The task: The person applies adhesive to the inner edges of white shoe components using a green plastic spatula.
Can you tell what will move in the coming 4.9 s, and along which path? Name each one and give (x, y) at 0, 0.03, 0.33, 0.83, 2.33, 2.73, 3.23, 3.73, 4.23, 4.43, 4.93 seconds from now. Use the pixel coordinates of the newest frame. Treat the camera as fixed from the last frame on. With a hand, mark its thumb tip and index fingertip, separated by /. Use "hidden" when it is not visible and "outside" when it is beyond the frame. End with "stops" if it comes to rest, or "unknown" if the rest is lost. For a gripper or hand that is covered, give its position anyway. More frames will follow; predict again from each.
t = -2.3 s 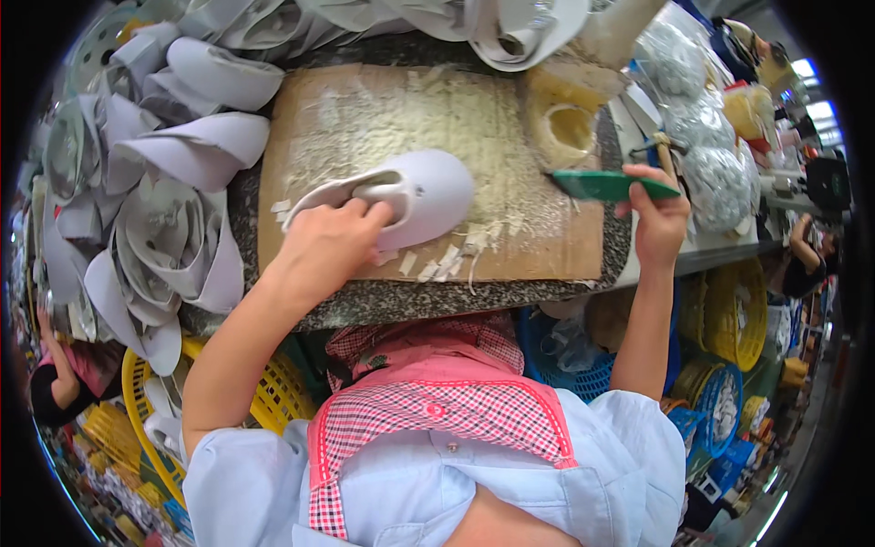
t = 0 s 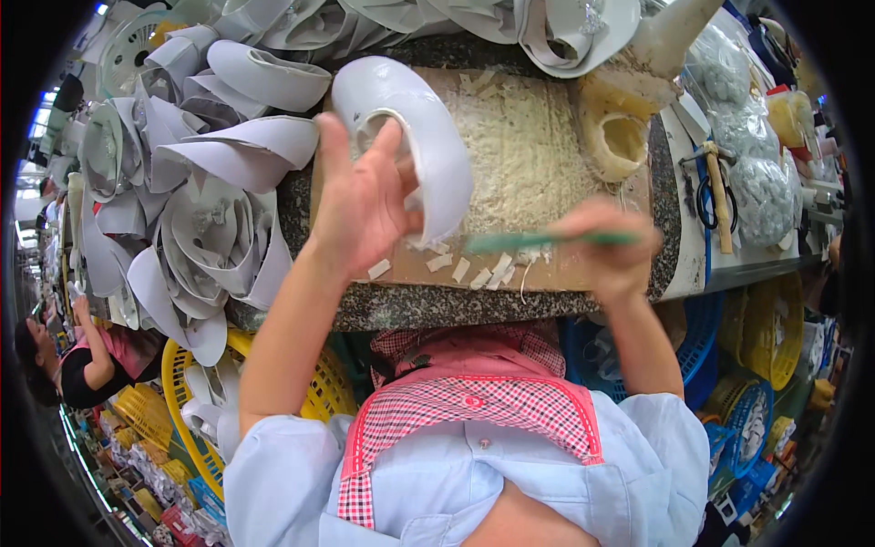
green plastic spatula brush: (547, 241) (587, 215) (669, 155) (587, 196) (605, 205) (437, 258) (449, 233) (682, 211) (690, 186) (637, 207) (543, 153)
white shoe upper: (407, 144) (408, 159) (417, 164) (436, 226) (425, 180) (440, 184) (452, 174) (519, 239) (499, 132) (466, 133) (465, 141)
left hand: (313, 125)/(419, 122) (331, 115)/(425, 128) (424, 181)/(419, 183) (452, 202)/(450, 169) (541, 202)/(505, 155) (356, 197)/(351, 192) (364, 183)/(375, 171) (462, 255)/(515, 212) (394, 149)/(409, 100) (418, 122)/(449, 75) (418, 118)/(454, 85)
right hand: (554, 248)/(548, 234) (598, 224)/(601, 205) (677, 159)/(680, 146) (618, 193)/(616, 174) (618, 212)/(627, 198) (475, 266)/(455, 260) (486, 238)/(461, 237) (697, 210)/(702, 195) (704, 189)/(704, 179) (650, 205)/(652, 192) (523, 177)/(516, 162)

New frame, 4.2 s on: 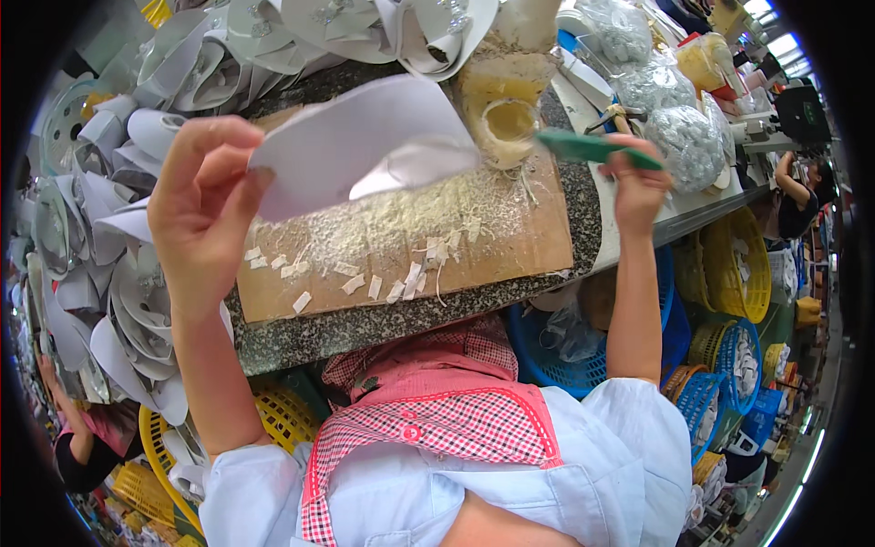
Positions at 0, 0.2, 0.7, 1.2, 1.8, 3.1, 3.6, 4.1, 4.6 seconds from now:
green plastic spatula brush: (595, 149) (535, 182) (430, 154) (501, 151) (431, 128) (412, 198) (489, 158) (462, 181) (491, 192)
white shoe upper: (362, 145) (341, 155) (348, 161) (366, 140) (372, 171) (355, 182) (118, 420) hidden hidden
left hand: (270, 185)/(269, 139) (296, 155)/(315, 104) (302, 150)/(329, 111) (370, 229)/(372, 215) (382, 259)/(386, 236) (361, 266)/(363, 248) (120, 493)/(108, 476) (145, 372)/(128, 365) (170, 227)/(161, 196)
right hand: (610, 147)/(609, 137) (549, 178)/(548, 164) (418, 182)/(404, 169) (513, 143)/(514, 123) (437, 121)/(436, 120) (434, 189)/(421, 181) (525, 146)/(512, 131) (493, 161)/(479, 142) (524, 172)/(513, 158)

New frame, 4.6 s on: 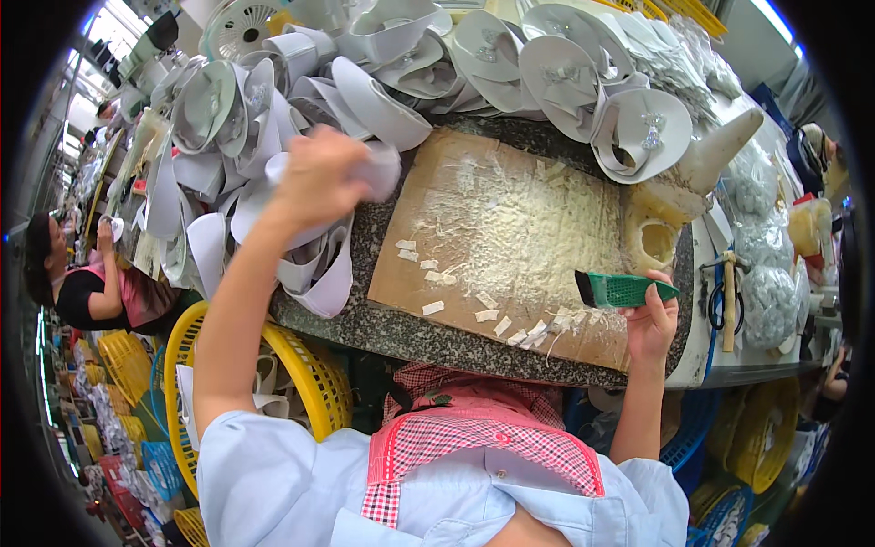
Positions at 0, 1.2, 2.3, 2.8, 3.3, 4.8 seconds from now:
green plastic spatula brush: (622, 290) (684, 290) (609, 229) (566, 248) (672, 255) (576, 311)
white shoe upper: (342, 170) (503, 243) (509, 231) (493, 225) (488, 209) (507, 260)
left hand: (347, 178)/(354, 148) (468, 270)/(486, 255) (499, 231)/(523, 236) (409, 187)/(510, 198) (521, 243)/(476, 225) (537, 181)/(540, 202)
right hand: (652, 285)/(649, 270) (702, 290)/(705, 278) (635, 228)/(635, 211) (563, 283)/(560, 274) (691, 255)/(696, 243) (581, 322)/(580, 311)

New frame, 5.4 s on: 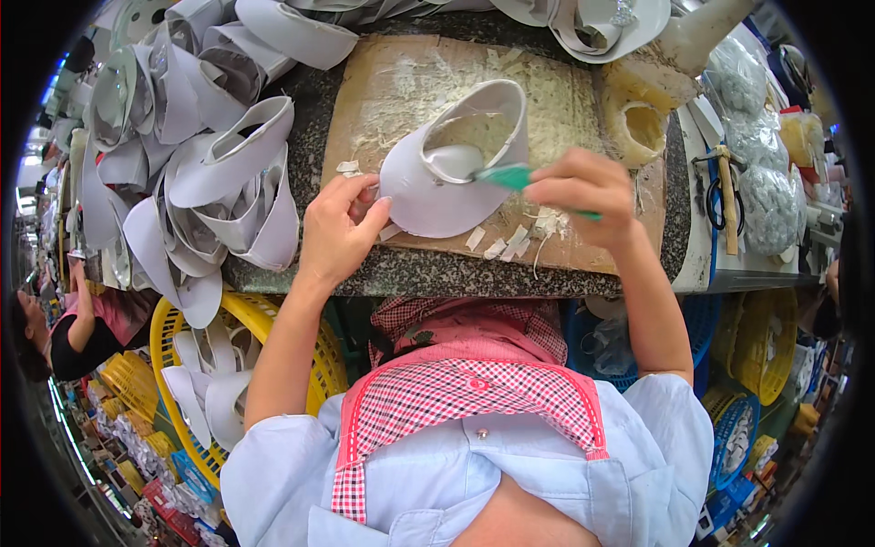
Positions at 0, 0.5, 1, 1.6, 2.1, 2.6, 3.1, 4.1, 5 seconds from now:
green plastic spatula brush: (530, 183) (575, 166) (511, 212) (702, 153) (579, 140) (567, 180) (575, 129) (465, 156) (661, 167)
white shoe upper: (453, 160) (463, 150) (484, 132) (500, 119) (511, 99) (523, 103) (513, 124) (470, 151) (462, 129)
left hand: (386, 203)/(375, 185) (407, 178)/(402, 148) (426, 163)/(440, 128) (449, 123)/(465, 76) (492, 60)/(518, 52) (475, 68)/(517, 42) (519, 230)/(519, 212) (460, 236)/(468, 209) (440, 183)/(442, 175)
right hand: (552, 201)/(536, 196) (579, 183)/(565, 178) (550, 214)/(531, 219) (714, 163)/(717, 152) (589, 152)/(587, 138) (592, 183)/(591, 169) (586, 122)/(590, 105) (495, 162)/(473, 154) (708, 179)/(711, 176)

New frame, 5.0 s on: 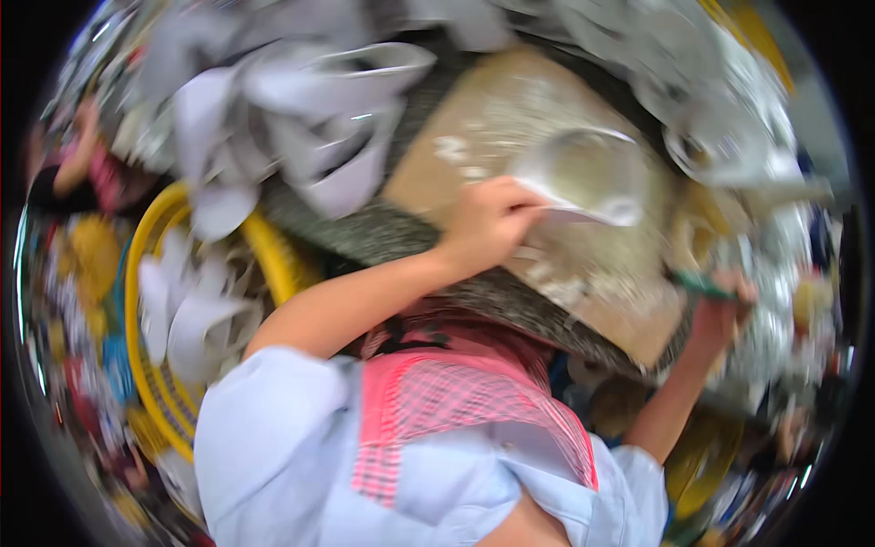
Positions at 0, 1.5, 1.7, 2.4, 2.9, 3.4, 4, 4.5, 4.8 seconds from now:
green plastic spatula brush: (704, 284) (680, 310) (685, 308) (714, 263) (711, 305) (625, 241) (688, 255) (652, 247) (650, 224)
white shoe upper: (335, 77) (335, 77) (362, 83) (549, 164) (553, 188) (551, 195) (565, 200) (562, 172) (557, 170)
left hand: (540, 213)/(543, 206) (371, 94)/(378, 48) (373, 68)/(383, 45) (509, 206)/(533, 189) (517, 213)/(545, 206) (522, 217)/(541, 217) (539, 225)/(549, 214) (557, 163)/(581, 175) (515, 110)/(564, 152)
right hand: (734, 309)/(737, 308) (691, 330)/(707, 321) (693, 317)/(707, 309) (722, 262)/(726, 254) (721, 311)/(729, 301) (633, 227)/(638, 214) (709, 267)/(713, 253) (661, 254)/(676, 242) (651, 252)/(666, 242)

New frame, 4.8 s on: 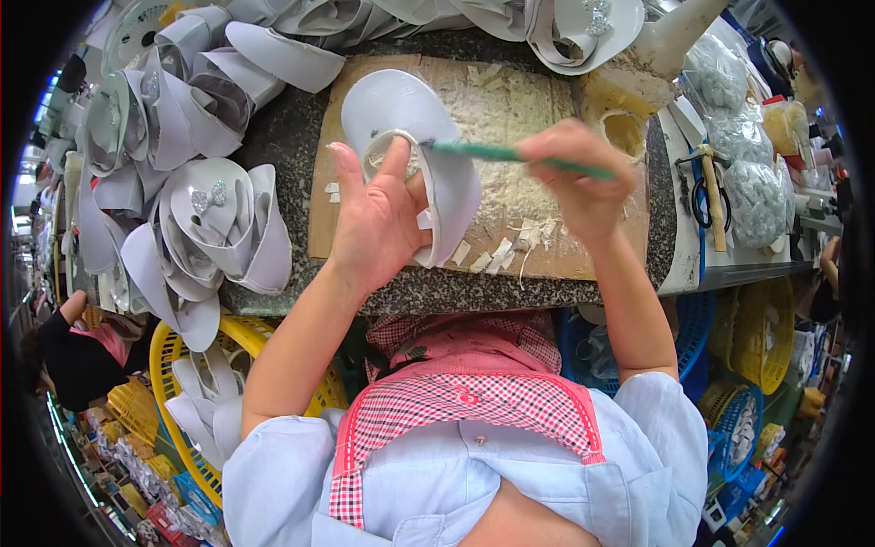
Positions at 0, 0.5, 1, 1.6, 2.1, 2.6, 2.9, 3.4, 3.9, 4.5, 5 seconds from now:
green plastic spatula brush: (513, 155) (643, 149) (680, 193) (574, 163) (577, 203) (573, 221) (580, 228) (606, 184) (551, 210) (632, 174) (678, 164)
white shoe upper: (413, 157) (440, 121) (427, 135) (486, 158) (502, 162) (510, 152) (498, 159) (499, 155) (494, 152) (508, 145) (429, 69)
left hand: (330, 139)/(419, 134) (455, 116)/(438, 124) (351, 198)/(383, 170) (434, 103)/(499, 127) (413, 61)/(520, 123) (452, 36)/(523, 98) (499, 44)/(521, 108) (434, 170)/(415, 170) (432, 177)/(445, 166) (466, 170)/(480, 155) (400, 127)/(406, 97)
right hand: (536, 180)/(537, 162) (652, 150)/(654, 137) (695, 193)/(702, 181) (598, 187)/(610, 178) (591, 219)/(595, 206) (590, 214)/(595, 205) (591, 238)/(594, 230) (598, 205)/(593, 198) (566, 224)/(559, 214) (648, 189)/(650, 180) (693, 169)/(696, 155)

